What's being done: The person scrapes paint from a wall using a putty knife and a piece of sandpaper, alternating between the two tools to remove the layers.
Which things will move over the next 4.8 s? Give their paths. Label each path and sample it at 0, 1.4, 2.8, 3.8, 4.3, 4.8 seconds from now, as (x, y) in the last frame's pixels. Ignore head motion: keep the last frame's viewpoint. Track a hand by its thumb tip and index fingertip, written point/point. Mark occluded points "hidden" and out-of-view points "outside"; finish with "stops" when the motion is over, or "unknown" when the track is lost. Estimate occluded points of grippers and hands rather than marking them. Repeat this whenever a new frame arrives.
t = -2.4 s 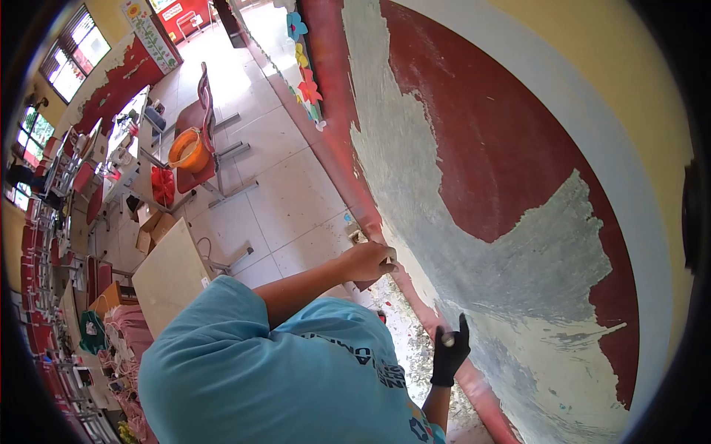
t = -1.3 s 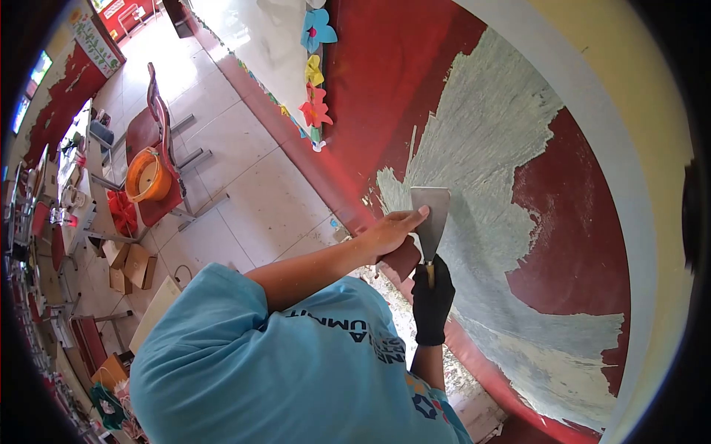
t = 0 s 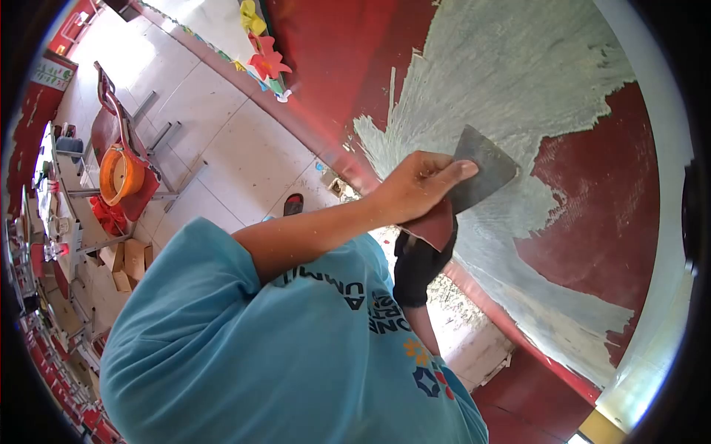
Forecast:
metal putty knife: (467, 189) (457, 157) (425, 159) (427, 186) (419, 183) (409, 171)
reddish-brown sandpaper piece: (431, 225) (433, 201) (404, 193) (409, 215) (402, 214) (397, 204)
left hand: (471, 170)/(462, 190) (447, 136)/(460, 179) (408, 132)/(429, 175) (411, 160)/(433, 194) (409, 158)/(424, 194) (400, 154)/(415, 185)
right hand: (430, 224)/(436, 208) (443, 214)/(462, 183) (417, 205)/(434, 178) (421, 222)/(432, 199) (418, 228)/(427, 198) (412, 219)/(415, 186)

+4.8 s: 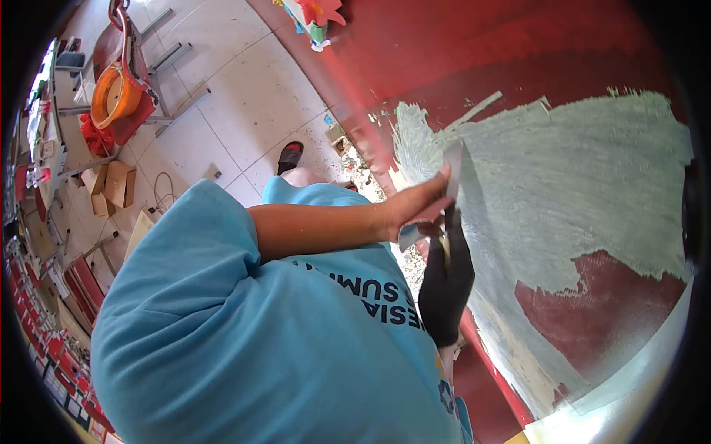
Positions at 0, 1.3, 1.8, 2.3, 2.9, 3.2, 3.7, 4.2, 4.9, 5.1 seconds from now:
metal putty knife: (452, 189) (431, 179) (437, 181) (454, 172) (434, 185) (433, 187) (499, 198) (510, 188) (499, 189) (520, 181)
reddish-brown sandpaper piece: (427, 216) (408, 202) (405, 200) (418, 193) (405, 203) (405, 205) (460, 218) (465, 213) (443, 220) (460, 214)
left hand: (446, 164)/(452, 203) (434, 159)/(422, 184) (439, 166)/(417, 187) (454, 154)/(431, 176) (436, 167)/(416, 191) (437, 171)/(413, 189) (507, 180)/(464, 194) (516, 156)/(480, 192) (504, 161)/(486, 188) (522, 151)/(501, 178)
right hand: (441, 243)/(454, 208) (400, 205)/(420, 190) (412, 191)/(427, 179) (409, 196)/(425, 185) (405, 199)/(421, 190) (399, 201)/(415, 193) (445, 216)/(451, 199) (440, 222)/(452, 199) (431, 223)/(449, 201) (446, 220)/(463, 193)

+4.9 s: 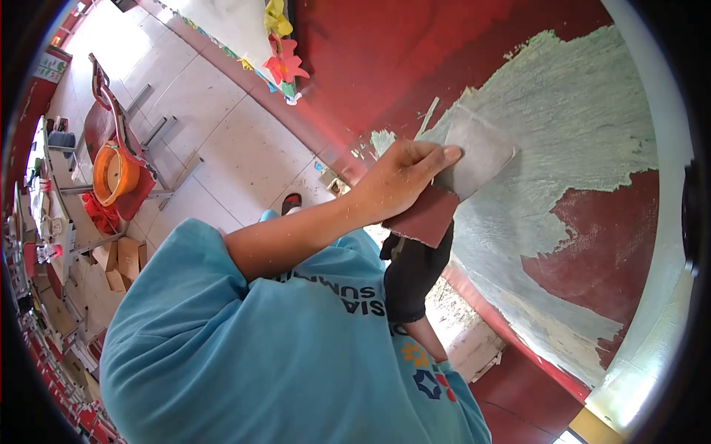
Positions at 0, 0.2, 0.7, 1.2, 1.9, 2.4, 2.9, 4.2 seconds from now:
metal putty knife: (464, 175) (477, 162) (479, 158) (503, 139) (481, 160) (488, 164) (499, 166) (433, 184)
reddish-brown sandpaper piece: (423, 215) (435, 205) (433, 198) (457, 184) (437, 199) (459, 211) (469, 216) (402, 210)
left hand: (457, 150)/(452, 178) (467, 137)/(461, 166) (473, 133)/(454, 168) (489, 128)/(461, 157) (467, 134)/(441, 166) (470, 126)/(487, 164) (471, 126)/(487, 168) (429, 160)/(418, 189)
right hand: (417, 222)/(428, 201) (426, 215)/(434, 189) (423, 207)/(427, 186) (448, 201)/(446, 176) (436, 212)/(443, 191) (477, 256)/(496, 209) (495, 248)/(504, 209) (410, 219)/(414, 206)

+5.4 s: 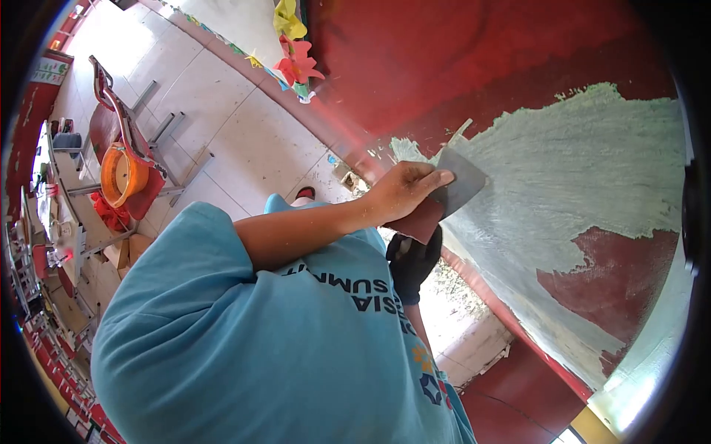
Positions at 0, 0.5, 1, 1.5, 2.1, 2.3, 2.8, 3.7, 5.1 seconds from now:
metal putty knife: (451, 194) (457, 192) (459, 192) (464, 187) (469, 195) (480, 193) (490, 190) (503, 192) (459, 237)
reddish-brown sandpaper piece: (418, 220) (421, 216) (422, 215) (426, 212) (431, 219) (442, 220) (453, 216) (470, 223) (394, 193)
left hand: (453, 168)/(445, 184) (455, 173)/(451, 183) (458, 169)/(452, 183) (461, 165)/(455, 181) (467, 169)/(455, 192) (477, 166)/(463, 194) (483, 159)/(469, 194) (494, 153)/(498, 186) (397, 145)/(406, 162)
right hand: (415, 221)/(422, 215) (420, 222)/(421, 217) (422, 222)/(421, 216) (426, 218)/(417, 215) (425, 232)/(424, 221) (447, 233)/(436, 234) (468, 238)/(454, 238) (488, 258)/(493, 236) (450, 285)/(455, 267)

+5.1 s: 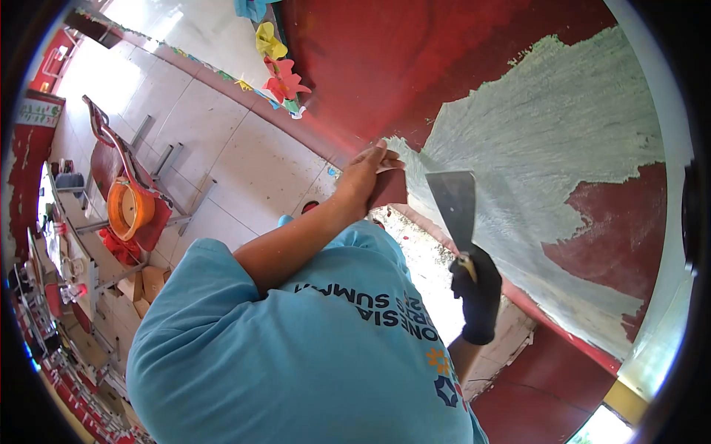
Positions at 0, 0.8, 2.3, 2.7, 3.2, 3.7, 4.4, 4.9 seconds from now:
metal putty knife: (458, 222) (473, 251) (477, 258) (492, 246) (496, 245) (470, 246) (485, 248) (494, 248)
reddish-brown sandpaper piece: (389, 189) (360, 236) (439, 273) (468, 263) (472, 262) (447, 254) (447, 271) (476, 273)
left hand: (385, 144)/(396, 158) (380, 207)/(384, 211) (480, 252)/(462, 247) (498, 235)/(485, 237) (500, 228)/(488, 236) (470, 231)/(461, 243) (480, 250)/(469, 250) (501, 242)/(492, 250)
right hand: (456, 269)/(458, 251) (478, 267)/(496, 242) (464, 285)/(465, 276) (483, 269)/(486, 261) (489, 269)/(491, 261) (466, 269)/(468, 263) (473, 271)/(474, 264) (487, 269)/(488, 260)

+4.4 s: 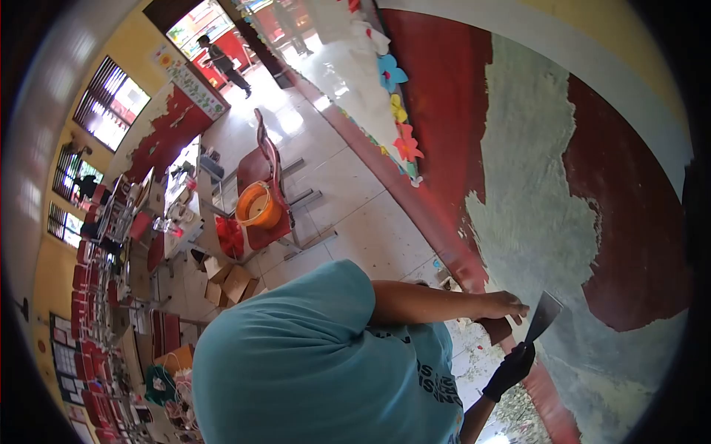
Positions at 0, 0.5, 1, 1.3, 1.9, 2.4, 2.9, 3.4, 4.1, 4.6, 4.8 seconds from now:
metal putty knife: (540, 322) (545, 313) (547, 315) (544, 309) (524, 314) (535, 233) (532, 223) (531, 217) (531, 211) (524, 216) (534, 207)
reddish-brown sandpaper piece: (494, 327) (522, 334) (527, 335) (519, 328) (472, 306) (498, 233) (493, 223) (492, 217) (493, 214) (490, 214) (497, 202)
left hand: (529, 307)/(522, 316) (549, 297)/(543, 318) (551, 299)/(543, 321) (547, 290)/(540, 317) (511, 287)/(508, 295) (540, 219)/(526, 225) (536, 214)/(515, 208) (531, 206)/(507, 197) (536, 203)/(512, 195) (537, 205)/(511, 196) (537, 196)/(512, 187)
right hand: (522, 343)/(526, 340) (535, 339)/(539, 332) (537, 339)/(541, 335) (539, 333)/(543, 328) (507, 335)/(510, 328) (511, 252)/(514, 242) (506, 239)/(502, 225) (483, 228)/(509, 224) (492, 218)/(504, 221) (486, 230)/(497, 230) (478, 220)/(493, 220)

